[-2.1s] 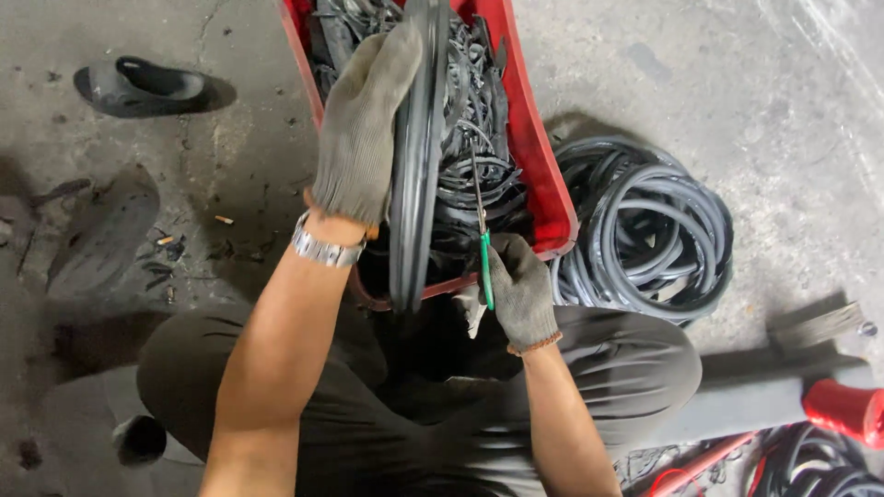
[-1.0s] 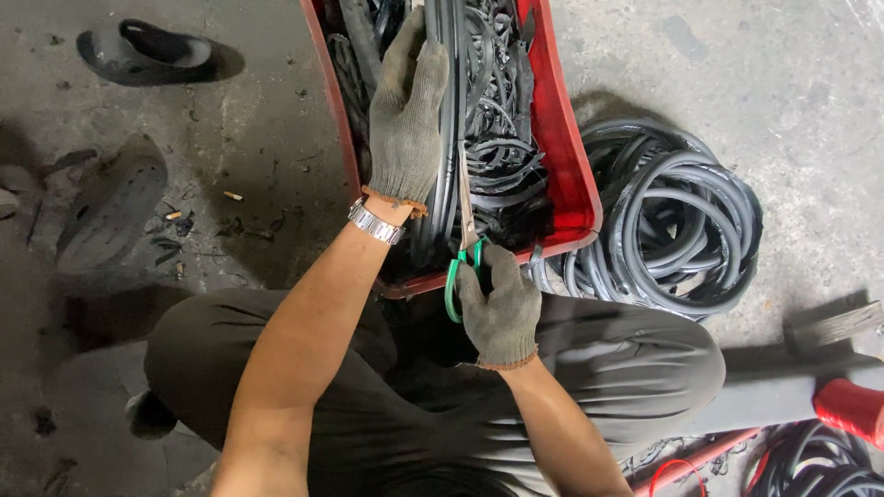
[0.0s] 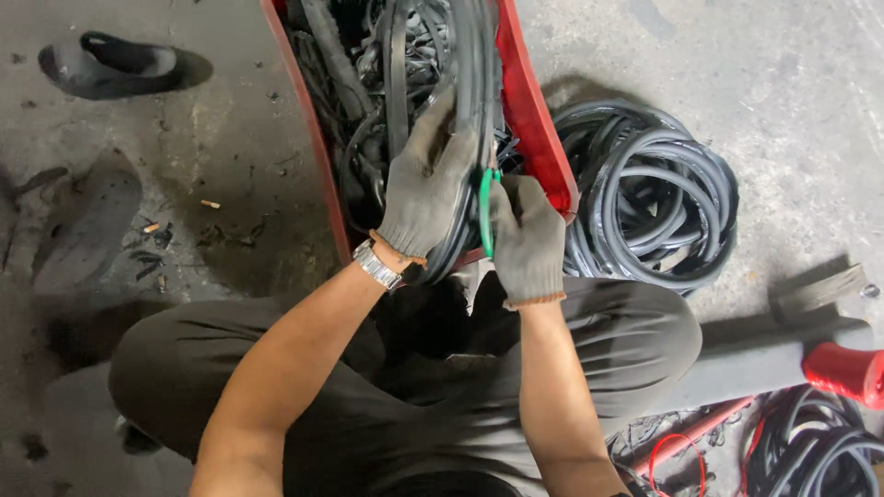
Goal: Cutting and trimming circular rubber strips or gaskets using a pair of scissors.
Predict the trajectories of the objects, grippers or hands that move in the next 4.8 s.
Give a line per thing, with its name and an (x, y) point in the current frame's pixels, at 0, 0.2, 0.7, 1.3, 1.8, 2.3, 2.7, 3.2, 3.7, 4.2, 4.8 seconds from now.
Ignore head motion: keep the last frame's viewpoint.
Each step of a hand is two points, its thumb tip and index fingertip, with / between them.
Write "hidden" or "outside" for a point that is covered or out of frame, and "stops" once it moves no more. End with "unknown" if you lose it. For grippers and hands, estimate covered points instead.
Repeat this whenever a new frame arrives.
green-handled scissors: (493, 163) (482, 184) (480, 214) (464, 235) (451, 226) (457, 162) (474, 148) (460, 223) (463, 226) (450, 227) (450, 222)
black rubber ring gasket: (477, 110) (465, 120) (420, 121) (420, 117) (423, 114) (429, 102) (421, 118) (393, 126) (425, 91) (423, 108) (425, 115)
left hand: (466, 138)/(450, 89) (451, 100)/(465, 81) (391, 51)/outside (405, 69)/(410, 55) (407, 76)/(377, 29) (417, 78)/(385, 33) (395, 79)/(394, 57) (373, 16)/(396, 10) (412, 61)/(414, 35) (410, 72)/(385, 21) (407, 77)/(392, 24)
right hand: (492, 187)/(497, 191) (483, 206)/(486, 208) (480, 243)/(479, 239) (465, 262)/(474, 254) (447, 256)/(465, 247) (453, 192)/(469, 194) (479, 168)/(488, 175) (462, 246)/(463, 246) (464, 253)/(469, 246) (446, 261)/(465, 245) (444, 255)/(460, 244)

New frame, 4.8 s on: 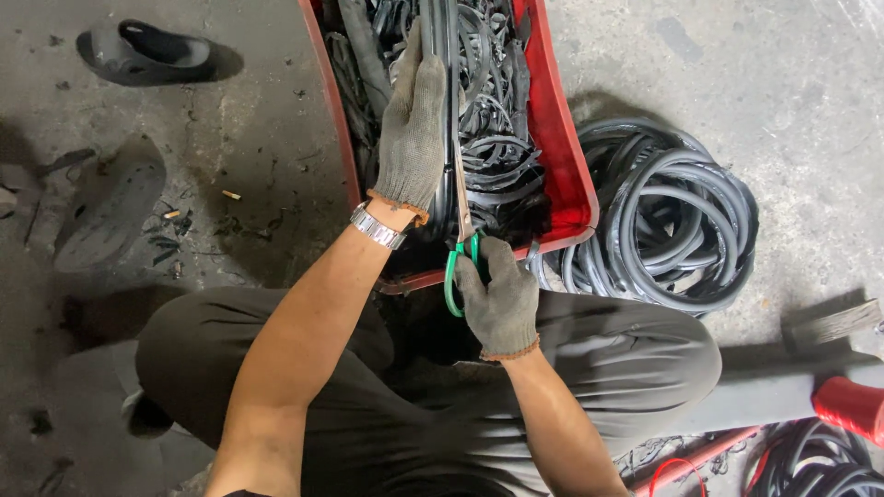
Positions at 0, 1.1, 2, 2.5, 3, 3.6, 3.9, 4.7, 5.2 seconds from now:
green-handled scissors: (466, 225) (517, 91) (463, 257) (472, 219) (478, 123) (526, 207) (530, 213) (469, 228) (467, 214)
black rubber ring gasket: (449, 117) (478, 102) (447, 133) (450, 126) (453, 119) (437, 122) (510, 103) (463, 113) (456, 108)
left hand: (436, 78)/(422, 26) (453, 103)/(445, 60) (427, 67)/(438, 42) (441, 95)/(440, 56) (437, 66)/(421, 22) (427, 5)/(445, 1) (496, 79)/(516, 61) (449, 76)/(435, 20) (446, 74)/(435, 23)
right hand: (458, 257)/(474, 247) (521, 111)/(525, 129) (460, 284)/(476, 268) (466, 250)/(484, 243) (476, 150)/(490, 155) (533, 227)/(520, 237) (533, 234)/(521, 234) (463, 258)/(482, 243) (456, 244)/(477, 236)

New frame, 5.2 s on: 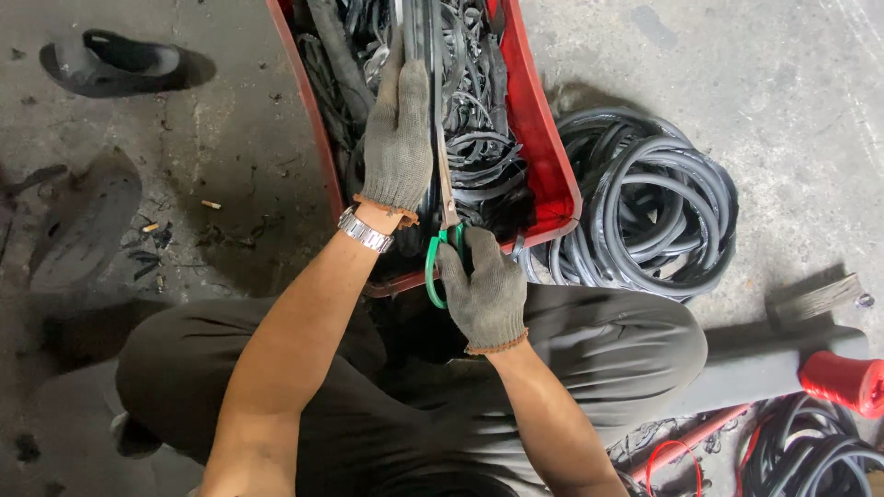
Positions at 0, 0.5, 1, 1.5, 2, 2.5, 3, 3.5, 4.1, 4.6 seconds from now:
green-handled scissors: (449, 215) (443, 183) (445, 110) (473, 58) (483, 207) (496, 219) (454, 238) (453, 197) (448, 100) (474, 148)
black rubber ring gasket: (431, 110) (421, 99) (419, 95) (432, 93) (413, 128) (469, 99) (440, 112) (436, 113) (426, 103) (400, 132)
left hand: (417, 78)/(406, 28) (403, 68)/(395, 24) (399, 69)/(394, 29) (404, 73)/(414, 50) (408, 42)/(420, 36) (451, 75)/(475, 59) (428, 74)/(411, 30) (423, 78)/(407, 39) (413, 69)/(402, 39) (382, 30)/(422, 80)
right hand: (440, 246)/(461, 236) (440, 210)/(458, 207) (443, 136)/(466, 149) (484, 91)/(497, 103) (490, 233)/(486, 232) (499, 241)/(492, 239) (450, 267)/(467, 259) (448, 224)/(466, 222) (449, 123)/(475, 139) (481, 169)/(486, 186)

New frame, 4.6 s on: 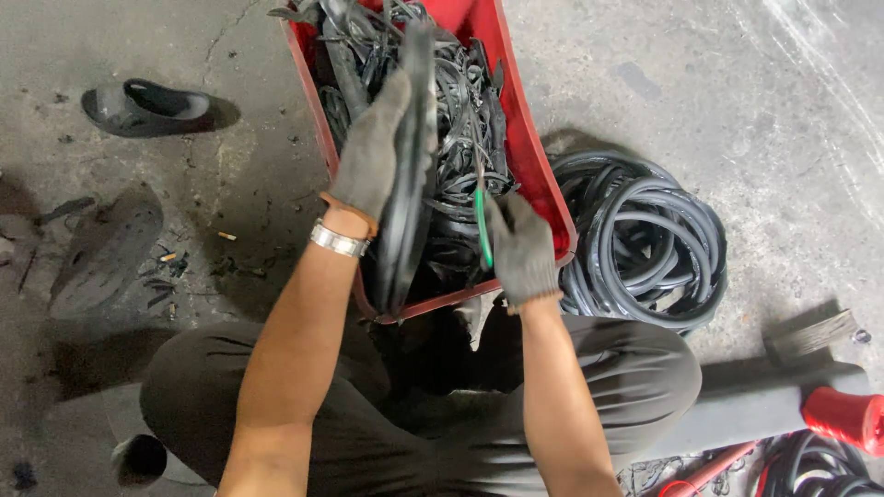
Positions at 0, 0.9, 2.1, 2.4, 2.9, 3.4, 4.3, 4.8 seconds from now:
green-handled scissors: (481, 182) (497, 226) (465, 234) (465, 217) (483, 141) (497, 200) (535, 222) (535, 222)
black rubber ring gasket: (413, 166) (471, 118) (445, 127) (438, 126) (456, 111) (438, 139) (601, 127) (611, 108)
left hand: (401, 80)/(435, 122) (458, 128)/(467, 136) (438, 125)/(412, 74) (429, 127)/(401, 77) (447, 140)/(427, 89) (439, 109)/(377, 58) (404, 119)/(379, 96) (441, 161)/(450, 158)
right hand: (486, 201)/(491, 217) (499, 244)/(495, 248) (457, 264)/(473, 258) (455, 247)/(469, 240) (481, 162)/(496, 178) (479, 219)/(496, 225) (554, 192)/(534, 179) (651, 231)/(613, 200)

